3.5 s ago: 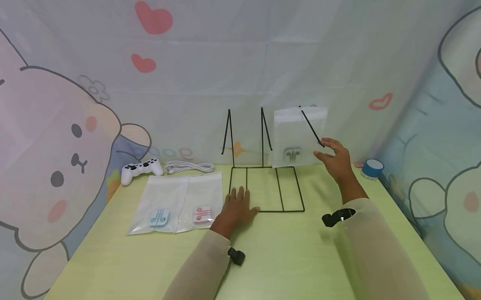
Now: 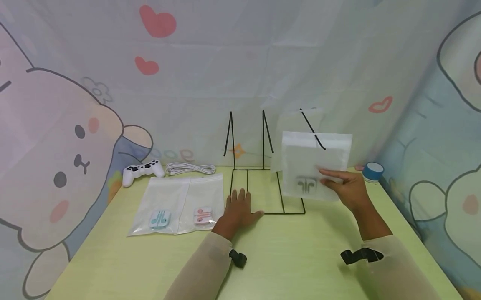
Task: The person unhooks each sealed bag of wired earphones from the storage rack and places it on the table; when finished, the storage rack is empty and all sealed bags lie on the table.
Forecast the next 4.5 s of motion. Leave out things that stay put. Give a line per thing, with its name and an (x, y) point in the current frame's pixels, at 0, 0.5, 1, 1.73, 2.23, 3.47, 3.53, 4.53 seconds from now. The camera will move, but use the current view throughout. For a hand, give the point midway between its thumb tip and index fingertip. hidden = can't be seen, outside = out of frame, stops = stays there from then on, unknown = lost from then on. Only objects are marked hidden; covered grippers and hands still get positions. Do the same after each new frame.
sealed bag with black earphones: (315, 166) (318, 172) (323, 177) (325, 180) (322, 187) (330, 191) (332, 191) (333, 196)
right hand: (313, 174) (317, 180) (321, 186) (323, 190) (323, 196) (328, 190) stops

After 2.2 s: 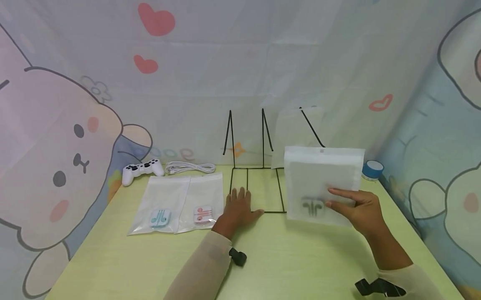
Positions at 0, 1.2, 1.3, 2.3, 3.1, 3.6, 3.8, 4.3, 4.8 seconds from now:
sealed bag with black earphones: (322, 186) (330, 189) (332, 189) (333, 194) (330, 195) (325, 197) stops
right hand: (323, 194) (327, 188) (329, 188) (326, 189) (328, 188) (329, 185) (330, 182) (323, 170) (314, 160)

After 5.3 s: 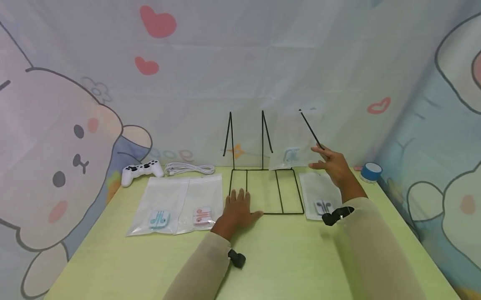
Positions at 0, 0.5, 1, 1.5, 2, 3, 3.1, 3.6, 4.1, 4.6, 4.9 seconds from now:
sealed bag with blue earphones: (295, 140) (295, 140) (296, 141) (299, 144) (301, 147) (305, 156) (306, 158) (309, 164) (313, 170) (315, 176) (317, 180)
right hand: (305, 155) (302, 153) (296, 152) (295, 152) (299, 153) (303, 161) (304, 162) (308, 166) (312, 172) (314, 178) (316, 182)

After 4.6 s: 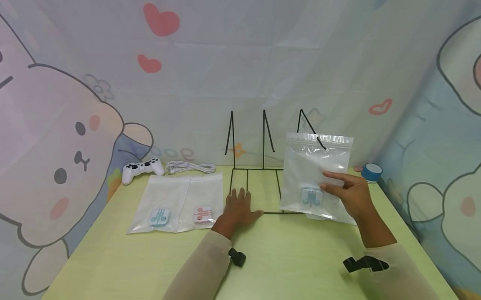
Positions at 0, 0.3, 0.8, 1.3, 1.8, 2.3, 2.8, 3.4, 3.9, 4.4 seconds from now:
sealed bag with blue earphones: (316, 176) (318, 180) (321, 184) (320, 189) (322, 192) (337, 192) (355, 193) (366, 195) (372, 200) hidden
right hand: (315, 178) (317, 182) (321, 187) (319, 192) (323, 191) (336, 187) (350, 187) (360, 189) (363, 193) unknown

